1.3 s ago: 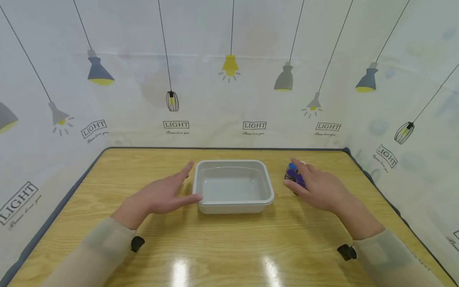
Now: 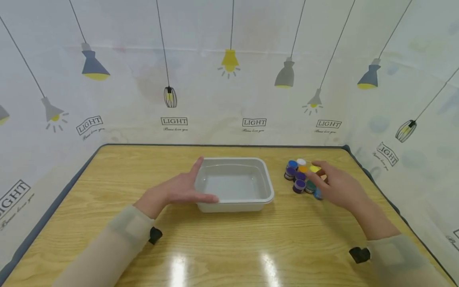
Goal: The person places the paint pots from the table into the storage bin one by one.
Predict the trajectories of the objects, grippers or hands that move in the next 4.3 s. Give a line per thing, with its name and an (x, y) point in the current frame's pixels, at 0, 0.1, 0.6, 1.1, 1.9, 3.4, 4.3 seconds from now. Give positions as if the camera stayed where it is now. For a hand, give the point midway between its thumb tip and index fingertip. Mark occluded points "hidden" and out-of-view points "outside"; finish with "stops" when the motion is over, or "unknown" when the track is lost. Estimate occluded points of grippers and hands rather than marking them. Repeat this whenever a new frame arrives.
light blue paint pot: (318, 194) (318, 194) (320, 192) (320, 192) (319, 188) (236, 167) (213, 169)
right hand: (304, 168) (308, 171) (315, 187) (316, 188) (315, 185) (236, 166) (214, 168)

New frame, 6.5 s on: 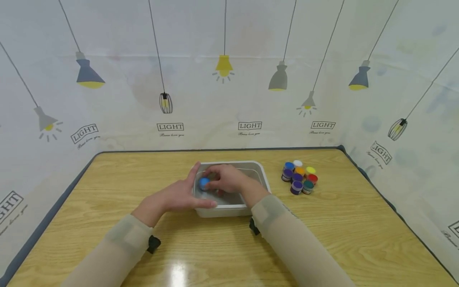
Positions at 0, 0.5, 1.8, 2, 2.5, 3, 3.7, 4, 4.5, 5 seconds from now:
dark green paint pot: (308, 187) (308, 187) (308, 187) (308, 187) (308, 187) (309, 188) (311, 188) (311, 182) (292, 174) (265, 169)
right hand: (206, 181) (208, 179) (293, 167) (302, 173) (305, 183) (305, 185) (306, 187) (306, 181) (288, 172) (263, 169)

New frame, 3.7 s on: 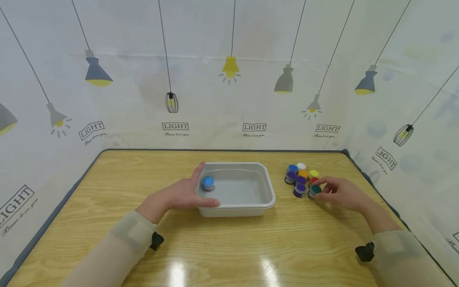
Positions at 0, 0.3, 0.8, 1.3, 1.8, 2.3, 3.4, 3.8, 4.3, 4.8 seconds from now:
dark green paint pot: (315, 191) (314, 185) (296, 176) (269, 171) (243, 176) (221, 180) (209, 192) stops
right hand: (309, 190) (310, 184) (292, 174) (267, 170) (242, 175) (220, 179) (212, 190) stops

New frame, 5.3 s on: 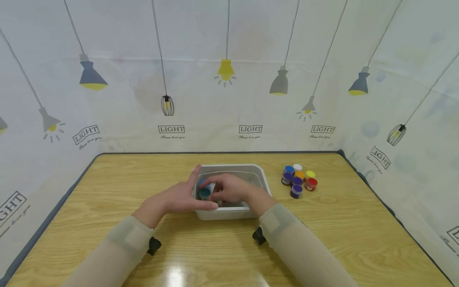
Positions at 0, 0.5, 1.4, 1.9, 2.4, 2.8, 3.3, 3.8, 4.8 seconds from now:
purple paint pot: (296, 191) (296, 191) (296, 191) (296, 191) (296, 191) (295, 192) (293, 194) (291, 190) (251, 178)
right hand: (207, 191) (220, 181) (281, 172) (297, 174) (295, 186) (293, 187) (290, 190) (290, 187) (251, 177)

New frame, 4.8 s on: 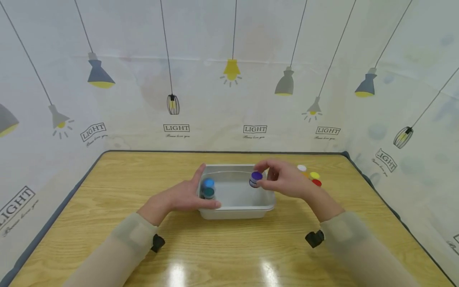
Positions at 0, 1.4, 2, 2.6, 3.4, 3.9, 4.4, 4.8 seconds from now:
purple paint pot: (256, 179) (215, 189) (211, 199) (211, 199) hidden hidden hidden (209, 199)
right hand: (256, 178) (216, 186) (213, 197) (212, 201) (211, 200) (211, 200) (217, 188) (247, 171)

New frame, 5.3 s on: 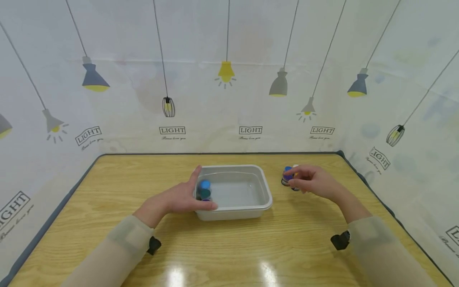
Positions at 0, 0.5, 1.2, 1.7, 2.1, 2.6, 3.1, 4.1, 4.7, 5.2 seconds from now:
red paint pot: (310, 184) (310, 184) (310, 184) (310, 184) (310, 186) (309, 187) (308, 184) (253, 173) (228, 178) (218, 184)
right hand: (285, 177) (301, 179) (311, 181) (308, 180) (307, 181) (305, 183) (305, 181) (253, 173) (228, 177) (219, 181)

